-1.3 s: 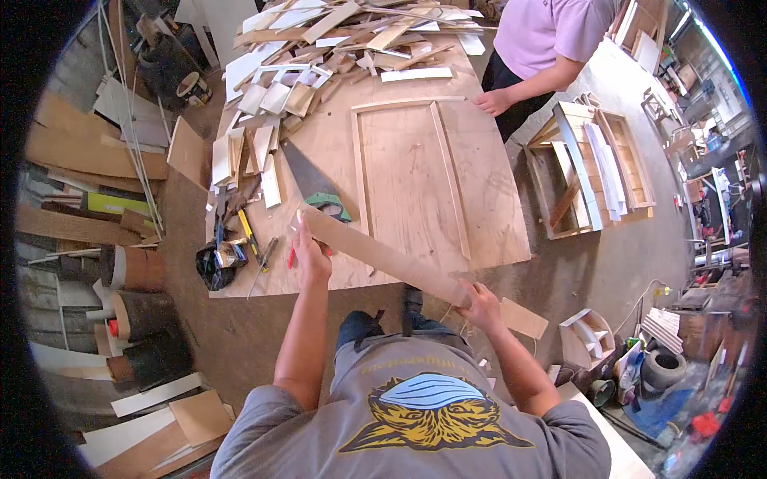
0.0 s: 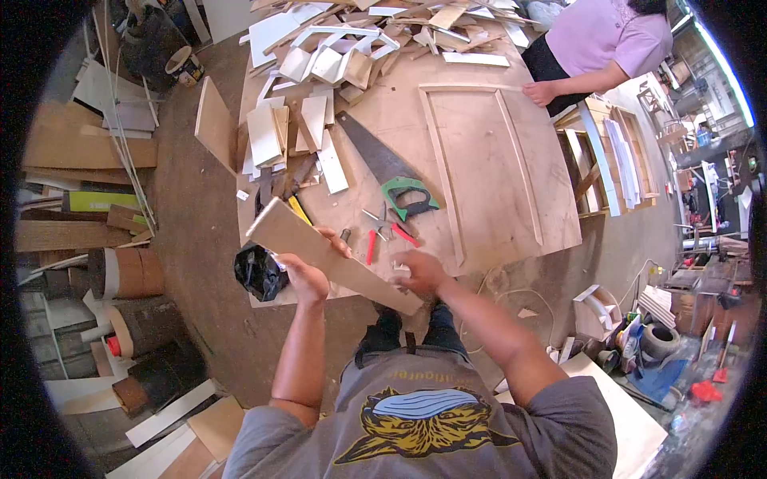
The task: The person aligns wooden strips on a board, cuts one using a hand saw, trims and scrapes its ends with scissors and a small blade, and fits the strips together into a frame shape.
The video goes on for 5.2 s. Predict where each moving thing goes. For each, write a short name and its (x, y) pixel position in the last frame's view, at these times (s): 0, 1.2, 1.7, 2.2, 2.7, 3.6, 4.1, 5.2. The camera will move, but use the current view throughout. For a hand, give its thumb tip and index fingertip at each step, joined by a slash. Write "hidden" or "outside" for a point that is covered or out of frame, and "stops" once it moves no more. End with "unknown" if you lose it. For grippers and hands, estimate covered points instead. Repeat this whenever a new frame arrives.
long wide plywood strip: (338, 261) (334, 159) (331, 139) (330, 142) (326, 137) (318, 139) (306, 110) (312, 114)
thin wooden strip: (473, 87) (473, 87) (473, 87) (469, 92) (470, 92) (465, 78) (471, 87) (485, 117)
small dark blade: hidden (360, 220) (443, 127) hidden hidden hidden hidden (498, 102)
left hand: (272, 258)/(327, 236) (325, 250)/(333, 261) (330, 190)/(337, 205) (348, 196)/(355, 212) (349, 194)/(355, 209) (343, 207)/(353, 223) (310, 141)/(307, 150) (445, 91)/(440, 94)
right hand: (391, 284)/(392, 259) (343, 219)/(350, 224) (436, 127)/(436, 124) (453, 84)/(450, 80) (454, 83)/(455, 80) (450, 75)/(449, 71) (466, 68)/(460, 58) (488, 101)/(485, 98)

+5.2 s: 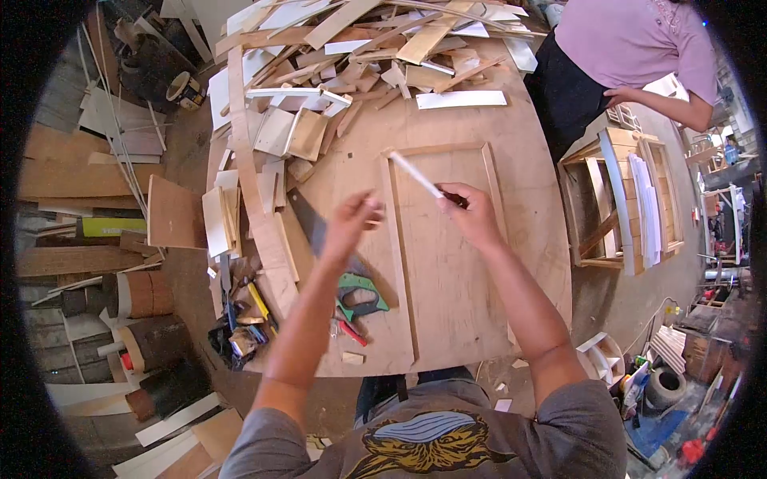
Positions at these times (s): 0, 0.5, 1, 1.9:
thin wooden strip: (449, 204) (431, 312) (452, 364) (562, 417)
small dark blade: (455, 199) (467, 324) hidden hidden
left hand: (372, 197)/(374, 193) (385, 298)/(399, 297) (326, 335)/(336, 337) (517, 435)/(515, 418)
right hand: (439, 201)/(438, 192) (449, 331)/(452, 312) (555, 386)/(562, 371) (549, 424)/(557, 414)

